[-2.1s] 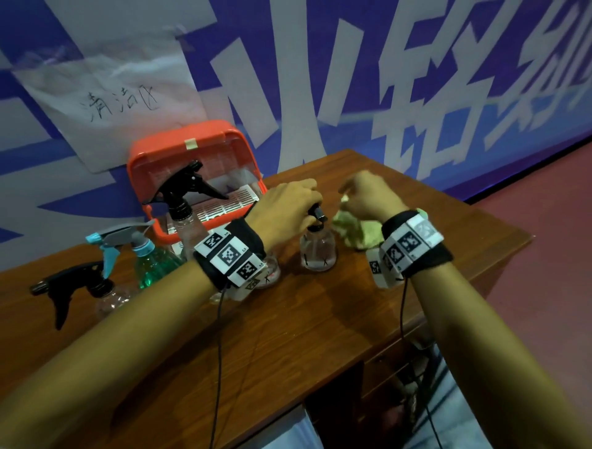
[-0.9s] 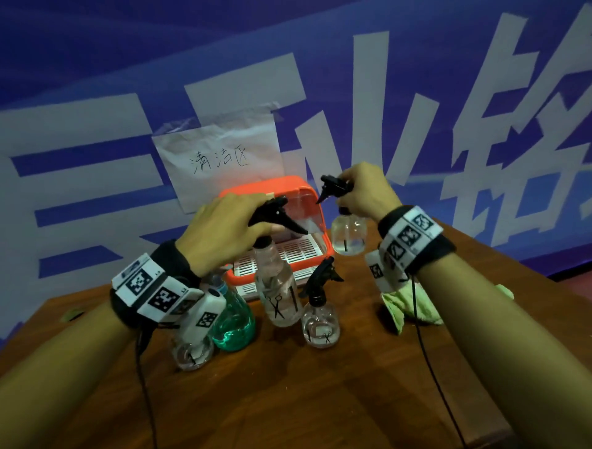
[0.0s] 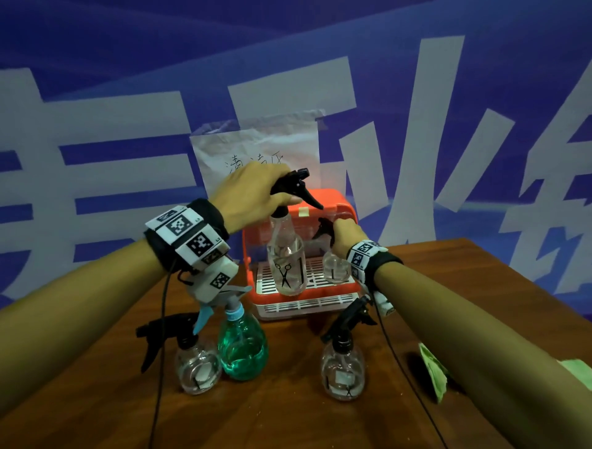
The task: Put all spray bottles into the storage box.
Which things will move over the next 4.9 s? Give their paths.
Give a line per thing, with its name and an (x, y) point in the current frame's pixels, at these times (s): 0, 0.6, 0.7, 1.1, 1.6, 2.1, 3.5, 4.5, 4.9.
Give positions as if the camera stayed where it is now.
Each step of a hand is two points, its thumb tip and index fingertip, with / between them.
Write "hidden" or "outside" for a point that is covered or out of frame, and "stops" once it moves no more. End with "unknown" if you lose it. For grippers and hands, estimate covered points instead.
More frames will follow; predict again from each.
small clear spray bottle with black trigger: (335, 258) (334, 251) (333, 250) hidden hidden hidden (327, 240) stops
tall clear spray bottle with scissors print: (286, 244) (284, 247) (288, 246) (331, 246) (337, 249) (340, 250) (343, 242) stops
small clear spray bottle with black trigger: (343, 361) (343, 361) (343, 361) (343, 361) (343, 361) (343, 361) (343, 362) (297, 257) (280, 265)
green spray bottle with blue trigger: (241, 338) (241, 338) (241, 338) (241, 338) (241, 338) (241, 338) (236, 346) (237, 271) (236, 265)
left hand: (298, 197)/(287, 191) (304, 200)/(292, 196) (307, 196)/(293, 193) (344, 202)/(333, 199) (354, 211)/(347, 204) (358, 206)/(348, 205) (241, 300)/(219, 287) (244, 223)/(226, 233) (246, 226)/(232, 232)
right hand: (337, 242)/(335, 238) (334, 247)/(333, 217) (340, 244)/(330, 231) (337, 260)/(342, 243) (327, 249)/(343, 241) (338, 245)/(352, 244) (347, 348)/(338, 321) (305, 233)/(306, 226) (274, 248)/(276, 241)

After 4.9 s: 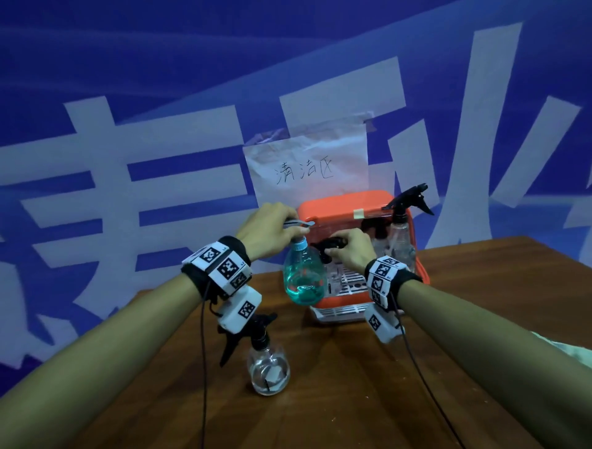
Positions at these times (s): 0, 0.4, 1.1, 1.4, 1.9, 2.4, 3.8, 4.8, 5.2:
small clear spray bottle with black trigger: (335, 268) (325, 251) (324, 258) (324, 261) (323, 267) (318, 261) stops
green spray bottle with blue trigger: (303, 268) (302, 268) (322, 259) (349, 268) (353, 261) (342, 256) (355, 254) stops
small clear spray bottle with black trigger: (266, 361) (266, 361) (266, 361) (266, 361) (266, 361) (266, 361) (267, 360) (328, 273) (338, 271)
left hand: (308, 229)/(295, 236) (303, 232)/(290, 234) (333, 222)/(312, 226) (358, 242)/(341, 243) (335, 257)/(328, 247) (315, 255)/(314, 231) (231, 390)/(233, 337) (332, 303)/(322, 265) (339, 296)/(328, 263)
right hand: (328, 252)/(329, 245) (319, 248)/(328, 249) (359, 258)/(359, 240) (344, 277)/(351, 253) (353, 265)/(358, 263) (350, 258)/(355, 249) (247, 341)/(246, 325) (343, 244)/(337, 245) (346, 255)/(346, 250)

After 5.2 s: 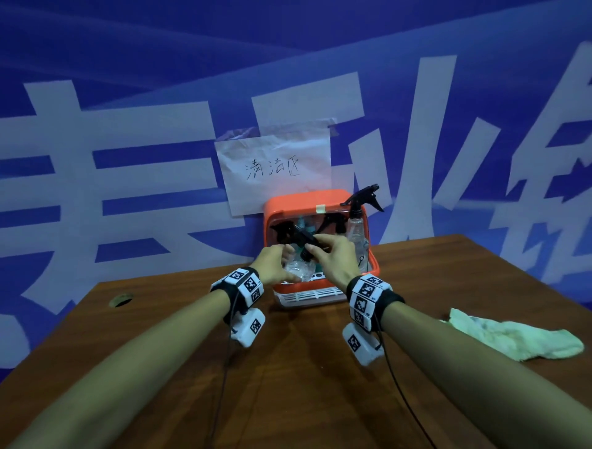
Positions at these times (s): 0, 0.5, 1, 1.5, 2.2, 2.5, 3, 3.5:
tall clear spray bottle with scissors print: (357, 235) (357, 235) (357, 235) (357, 235) (339, 232) (332, 234) (332, 238) (330, 239)
small clear spray bottle with black trigger: (301, 261) (286, 264) (292, 266) (294, 265) (297, 258) (299, 258) stops
left hand: (301, 283)/(292, 254) (288, 253)/(276, 240) (288, 246)/(291, 242) (287, 249)/(298, 230) (303, 270)/(287, 262) (301, 270)/(287, 257) (304, 272)/(288, 258) (306, 271)/(292, 256)
right hand: (308, 244)/(308, 240) (289, 257)/(293, 253) (292, 264)/(293, 257) (300, 258)/(304, 255) (329, 260)/(343, 246) (319, 258)/(341, 244) (317, 263)/(345, 243) (320, 264)/(340, 243)

